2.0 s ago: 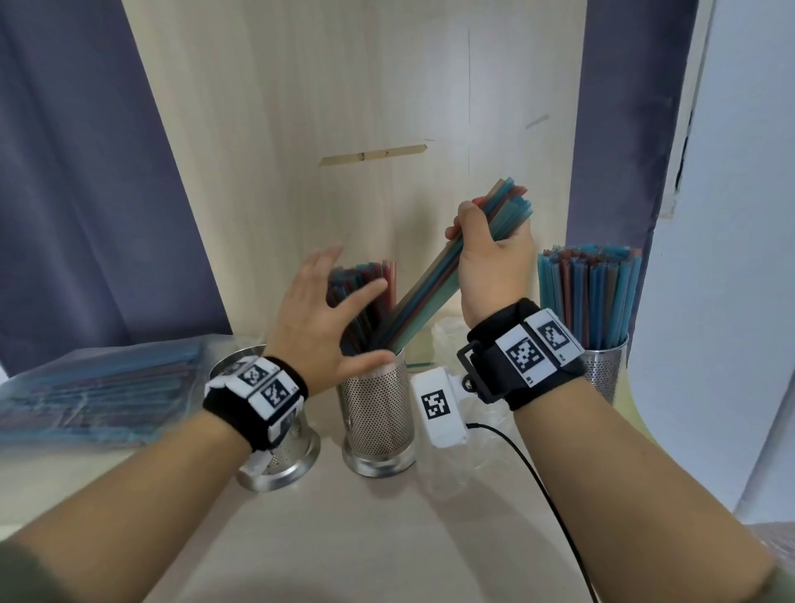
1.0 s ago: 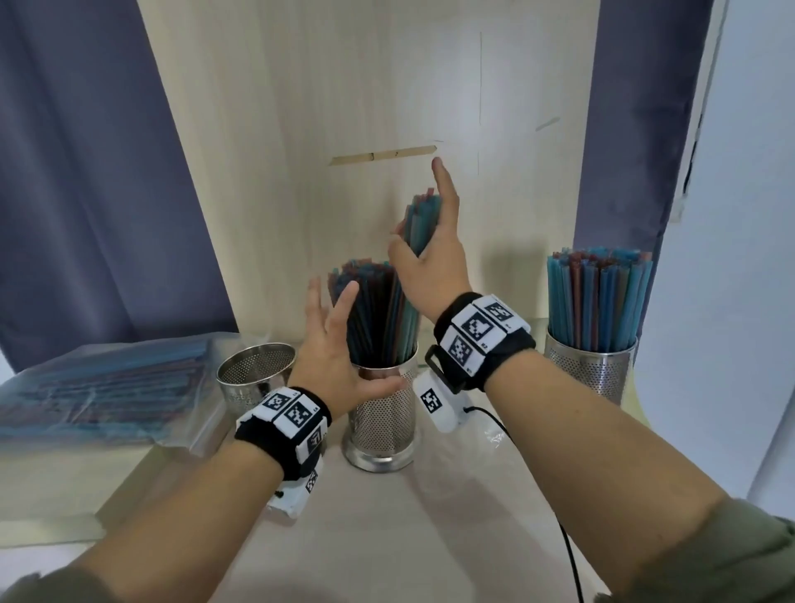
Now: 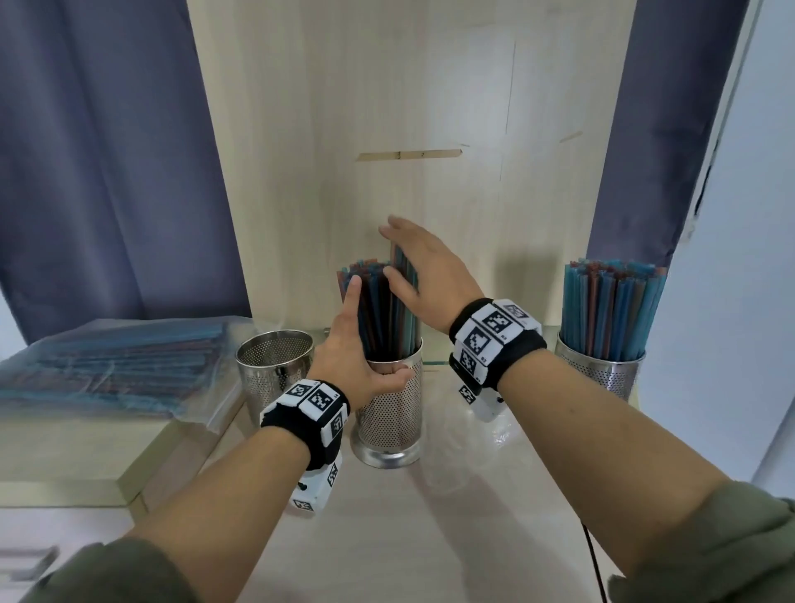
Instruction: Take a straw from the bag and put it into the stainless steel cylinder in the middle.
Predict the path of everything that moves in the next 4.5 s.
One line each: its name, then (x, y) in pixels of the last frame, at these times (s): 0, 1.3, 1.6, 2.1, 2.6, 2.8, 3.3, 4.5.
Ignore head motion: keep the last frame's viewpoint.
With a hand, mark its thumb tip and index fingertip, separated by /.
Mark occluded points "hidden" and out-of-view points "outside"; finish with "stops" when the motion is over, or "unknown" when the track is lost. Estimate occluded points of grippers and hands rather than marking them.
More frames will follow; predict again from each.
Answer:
perforated steel cylinder: (390, 408) (390, 408) (390, 408) (390, 408) (390, 408) (390, 408) (390, 408) (401, 420)
empty clear plastic bag: (475, 423) (475, 423) (488, 412) (488, 364) (459, 447) (446, 487) (489, 418) (512, 405)
left hand: (408, 372)/(350, 276) (410, 392)/(331, 303) (411, 391)/(324, 312) (410, 393)/(359, 331) (407, 392)/(360, 337) (405, 393)/(358, 338) (405, 392)/(359, 340) (401, 417)/(369, 344)
right hand: (389, 268)/(386, 225) (428, 411)/(470, 320) (430, 452)/(451, 370) (463, 420)/(459, 334) (463, 426)/(444, 410) (468, 401)/(458, 358) (452, 478)/(450, 412) (385, 388)/(418, 339)

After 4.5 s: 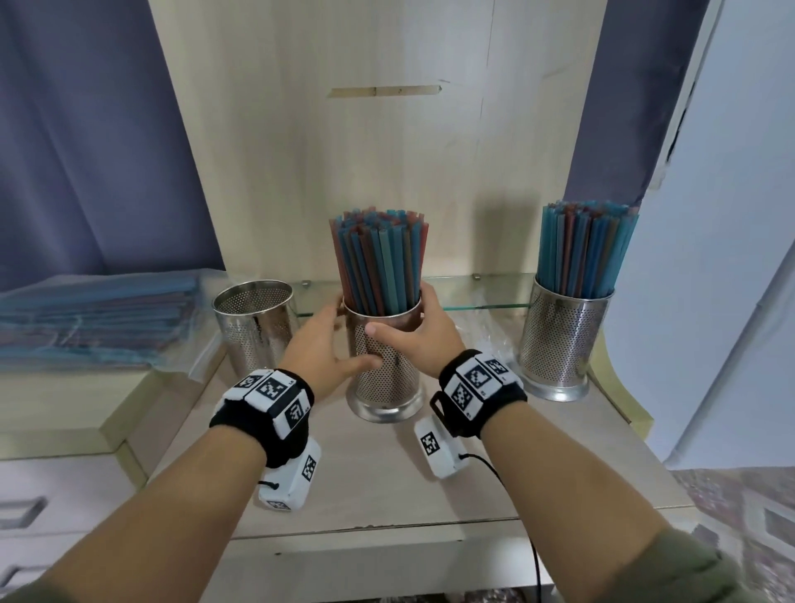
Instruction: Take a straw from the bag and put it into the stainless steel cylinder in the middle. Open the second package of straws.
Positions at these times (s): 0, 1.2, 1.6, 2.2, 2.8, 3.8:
perforated steel cylinder: (384, 363) (619, 407) (630, 406) (646, 391) stops
perforated steel cylinder: (257, 333) (390, 358) (465, 347) (468, 347) (453, 343) (454, 345)
clear bag of blue and red straws: (99, 322) (99, 322) (99, 322) (99, 322) (90, 324) (315, 224)
left hand: (384, 359)/(350, 290) (415, 342)/(357, 287) (484, 345)/(423, 269) (351, 310)/(307, 281) (228, 357)/(204, 311) (249, 116)/(249, 114)
right hand: (368, 332)/(399, 285) (594, 365)/(664, 318) (601, 372)/(663, 316) (448, 353)/(481, 298) (427, 315)/(481, 274) (429, 313)/(482, 272)

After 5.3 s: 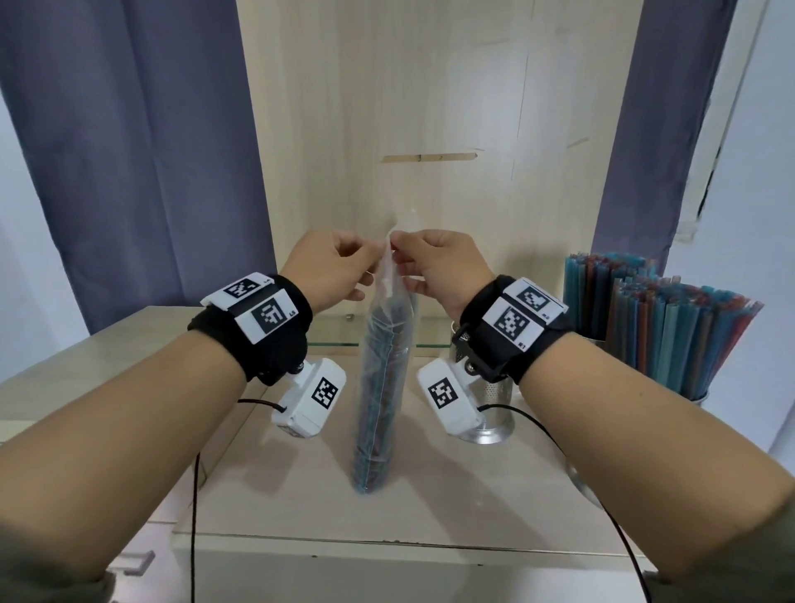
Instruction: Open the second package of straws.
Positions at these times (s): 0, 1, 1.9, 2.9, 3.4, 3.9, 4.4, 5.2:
clear bag of blue and red straws: (383, 379) (347, 395) (336, 382) (337, 386) (343, 381) (340, 384) (349, 395) (322, 392)
left hand: (382, 240)/(386, 259) (381, 259)/(371, 277) (359, 256)/(363, 280) (357, 257)/(354, 253) (338, 273)/(345, 260) (349, 314)/(332, 251) (373, 388)/(347, 290) (367, 389)/(352, 304)
right hand: (391, 237)/(391, 254) (385, 269)/(374, 251) (376, 271)/(381, 283) (374, 261)/(376, 273) (400, 274)/(382, 258) (396, 307)/(419, 258) (390, 366)/(413, 280) (366, 385)/(353, 336)

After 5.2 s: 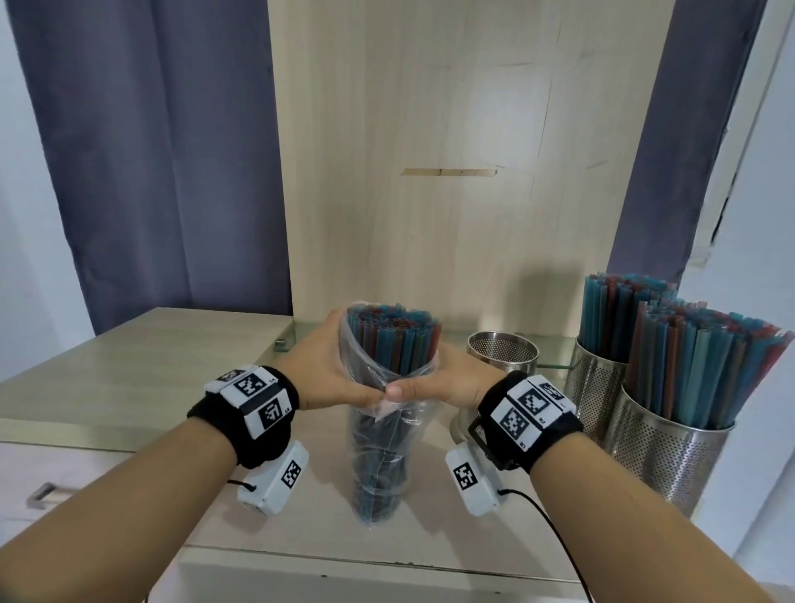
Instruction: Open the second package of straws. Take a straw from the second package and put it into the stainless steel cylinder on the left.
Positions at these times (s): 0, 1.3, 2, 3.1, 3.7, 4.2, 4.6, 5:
perforated steel cylinder: (499, 363) (499, 363) (499, 363) (499, 363) (499, 363) (478, 384) (493, 385) (509, 387)
clear bag of blue and red straws: (386, 410) (410, 368) (398, 369) (381, 374) (390, 371) (395, 369) (423, 372) (441, 377)
bunch of mostly teal straws: hidden hidden (442, 343) (537, 239) (496, 313) stops
left hand: (387, 403)/(373, 315) (430, 419)/(387, 329) (425, 416)/(383, 331) (424, 413)/(378, 329) (421, 413)/(378, 334) (421, 412)/(378, 333) (421, 414)/(380, 336) (424, 395)/(375, 348)
right hand: (387, 398)/(373, 348) (406, 355)/(425, 342) (415, 348)/(433, 327) (540, 188)/(538, 194) (473, 306)/(491, 311) (472, 364)/(537, 323) (474, 385)/(530, 331) (472, 388)/(531, 334)

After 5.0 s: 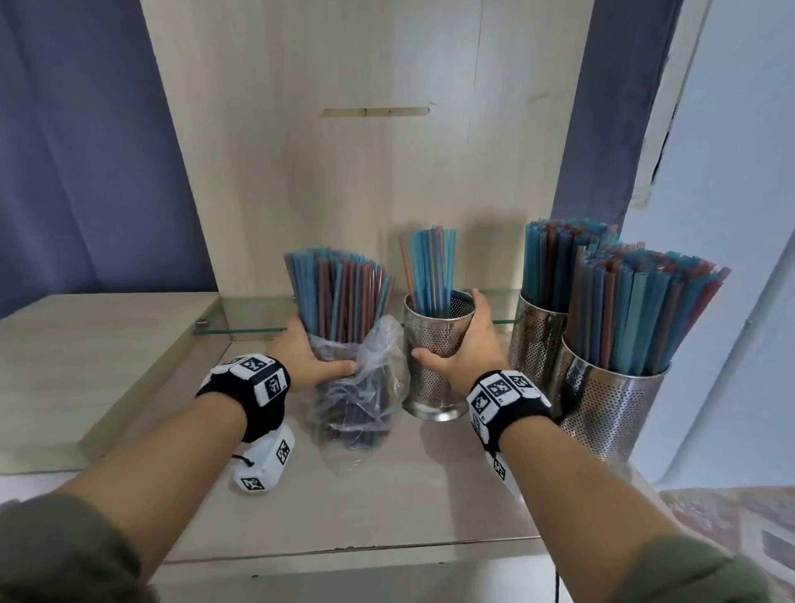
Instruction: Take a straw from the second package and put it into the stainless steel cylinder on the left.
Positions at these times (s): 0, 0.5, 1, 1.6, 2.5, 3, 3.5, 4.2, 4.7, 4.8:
perforated steel cylinder: (437, 356) (444, 348) (454, 349) (454, 347) (454, 348) (461, 347) (476, 343) (479, 344) (468, 349) (463, 349)
clear bag of blue and red straws: (348, 356) (357, 353) (372, 376) stops
bunch of mostly red straws: hidden hidden (301, 302) (282, 274) (232, 137) (398, 179) (433, 264) (431, 271) hidden hidden
left hand: (362, 367)/(309, 320) (334, 303)/(314, 319) (323, 304)/(308, 320) (292, 259)/(303, 280) (235, 67)/(233, 91) (409, 107)/(412, 142) (461, 246)/(446, 253) (446, 258)/(396, 214) (357, 222)/(325, 240) (340, 274)/(296, 299)

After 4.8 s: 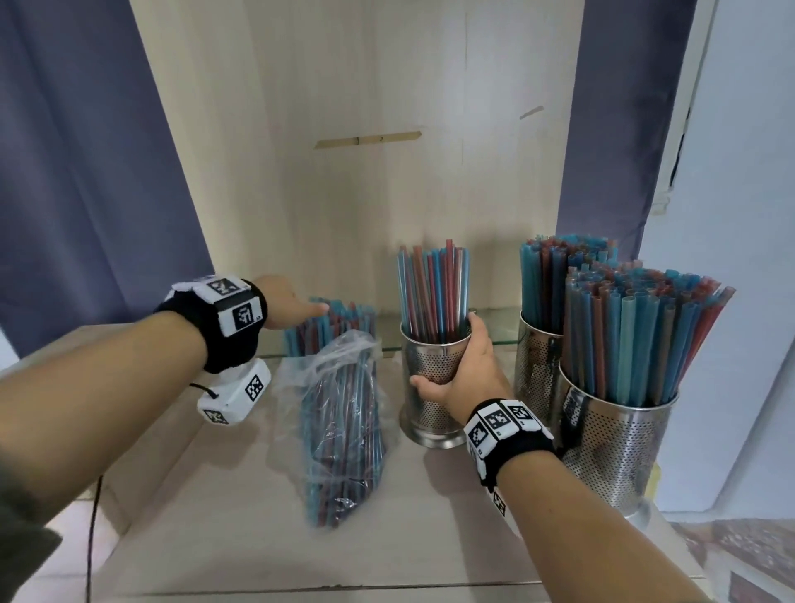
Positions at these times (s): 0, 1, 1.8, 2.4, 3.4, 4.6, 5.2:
clear bag of blue and red straws: (338, 414) (338, 414) (334, 428) (279, 423) (261, 442) (303, 434) (303, 434)
small bunch of blue and red straws: hidden hidden hidden hidden hidden (346, 377) (355, 350)
left hand: (333, 302)/(291, 327) (299, 309)/(283, 324) (326, 306)/(283, 334) (314, 402)/(315, 328) (350, 444)/(333, 383) (353, 394)/(345, 375) (368, 360)/(359, 349)

